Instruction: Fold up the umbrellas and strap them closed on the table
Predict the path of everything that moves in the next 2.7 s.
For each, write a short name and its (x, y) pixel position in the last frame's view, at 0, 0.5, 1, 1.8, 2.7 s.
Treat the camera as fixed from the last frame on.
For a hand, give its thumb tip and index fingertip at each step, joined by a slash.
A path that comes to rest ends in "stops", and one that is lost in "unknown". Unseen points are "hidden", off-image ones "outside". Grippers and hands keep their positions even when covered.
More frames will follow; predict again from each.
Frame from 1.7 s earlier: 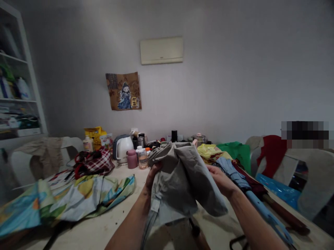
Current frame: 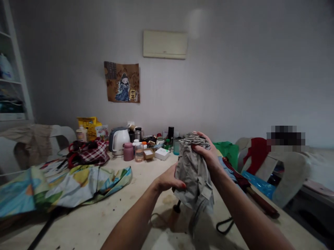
gray folding umbrella: (193, 175) (191, 172) (197, 172) (196, 162) (190, 172)
left hand: (185, 189)/(192, 163) (194, 181)/(196, 171) (194, 185)/(198, 183) (205, 184)/(196, 172) (181, 173)/(189, 168)
right hand: (193, 146)/(197, 133) (194, 147)/(201, 134) (200, 146)/(200, 142) (198, 142)/(205, 138) (191, 147)/(192, 141)

